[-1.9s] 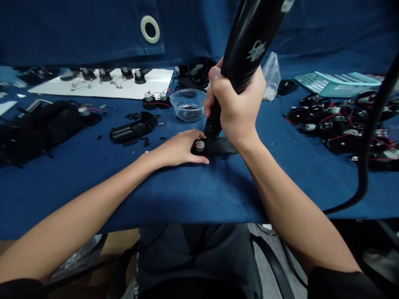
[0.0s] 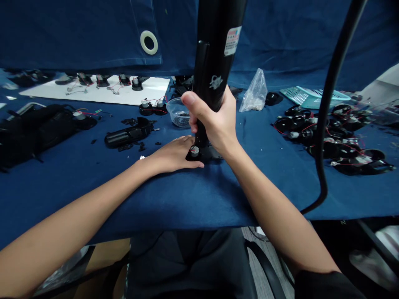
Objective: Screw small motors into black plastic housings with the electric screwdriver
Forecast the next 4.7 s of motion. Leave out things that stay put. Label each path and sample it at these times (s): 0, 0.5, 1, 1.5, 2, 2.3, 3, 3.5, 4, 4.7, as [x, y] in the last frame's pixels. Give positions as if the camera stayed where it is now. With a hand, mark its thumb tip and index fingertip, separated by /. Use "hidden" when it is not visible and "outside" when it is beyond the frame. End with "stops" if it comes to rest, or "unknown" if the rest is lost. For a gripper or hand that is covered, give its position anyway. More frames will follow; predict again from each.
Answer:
black electric screwdriver: [212, 66] [217, 69] [216, 69] [215, 70] [216, 71] [216, 71] [216, 72] [216, 74] [215, 75] [207, 71]
right hand: [182, 91]/[197, 101] [187, 85]/[197, 103] [185, 88]/[198, 105] [186, 87]/[194, 103] [186, 86]/[193, 103] [186, 86]/[195, 101] [186, 88]/[196, 105] [186, 89]/[198, 105] [186, 93]/[197, 107] [183, 91]/[193, 105]

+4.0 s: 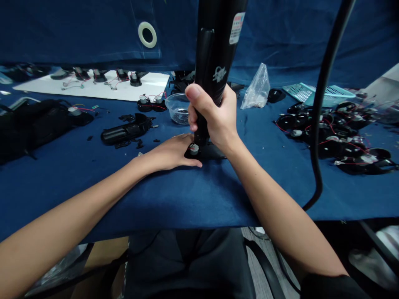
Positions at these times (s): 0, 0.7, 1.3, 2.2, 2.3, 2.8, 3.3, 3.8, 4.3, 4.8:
black electric screwdriver: [214, 60] [211, 60] [248, 127] [236, 122] stops
oblong black housing with motor: [206, 152] [207, 152] [205, 150] [195, 122] [195, 123] [188, 127] [201, 144] [201, 145] [201, 146] [200, 148]
left hand: [204, 164]/[203, 140] [204, 165]/[203, 138] [190, 155]/[203, 132] [185, 123]/[179, 115] [184, 125]/[179, 114] [184, 133]/[184, 107] [192, 144]/[201, 119] stops
right hand: [182, 83]/[196, 101] [180, 81]/[192, 99] [253, 108]/[251, 114] [199, 130]/[200, 125] [199, 131]/[200, 127] [195, 137]/[195, 120] [194, 131]/[193, 122] [194, 131]/[198, 123] stops

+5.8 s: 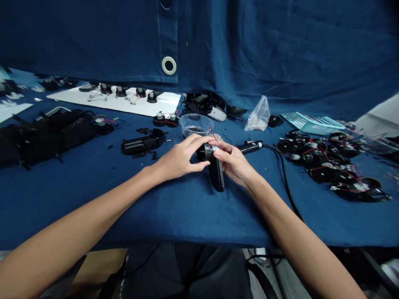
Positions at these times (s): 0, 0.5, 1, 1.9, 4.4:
oblong black housing with motor: [214, 166] [213, 164] [212, 147] [210, 149] [170, 89]
left hand: [208, 163]/[215, 140] [207, 163]/[217, 139] [209, 158]/[203, 124] [199, 134]/[203, 131] [174, 93]/[170, 92]
right hand: [213, 152]/[210, 144] [212, 152]/[210, 142] [211, 154]/[208, 146] [210, 150]/[210, 142] [239, 136]/[229, 145]

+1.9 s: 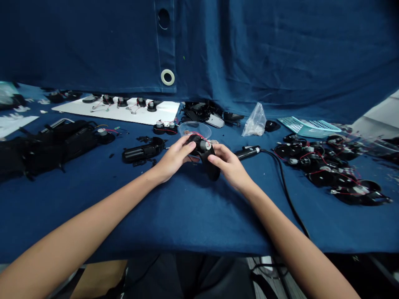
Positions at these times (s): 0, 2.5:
oblong black housing with motor: [206, 158] [169, 99]
left hand: [196, 143]/[201, 139] [173, 102]/[169, 102]
right hand: [208, 158]/[207, 150] [234, 144]/[225, 153]

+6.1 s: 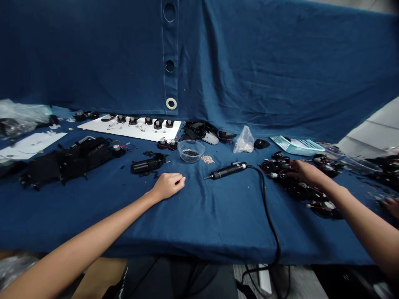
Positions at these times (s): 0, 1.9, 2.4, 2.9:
right hand: [287, 172]/[290, 168] [298, 165]/[302, 168] unknown

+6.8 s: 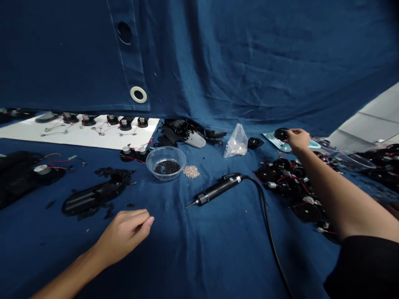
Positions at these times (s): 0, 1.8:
small rounded black plastic cover: [282, 134] [252, 154]
right hand: [280, 132]/[283, 132] [269, 154]/[272, 153]

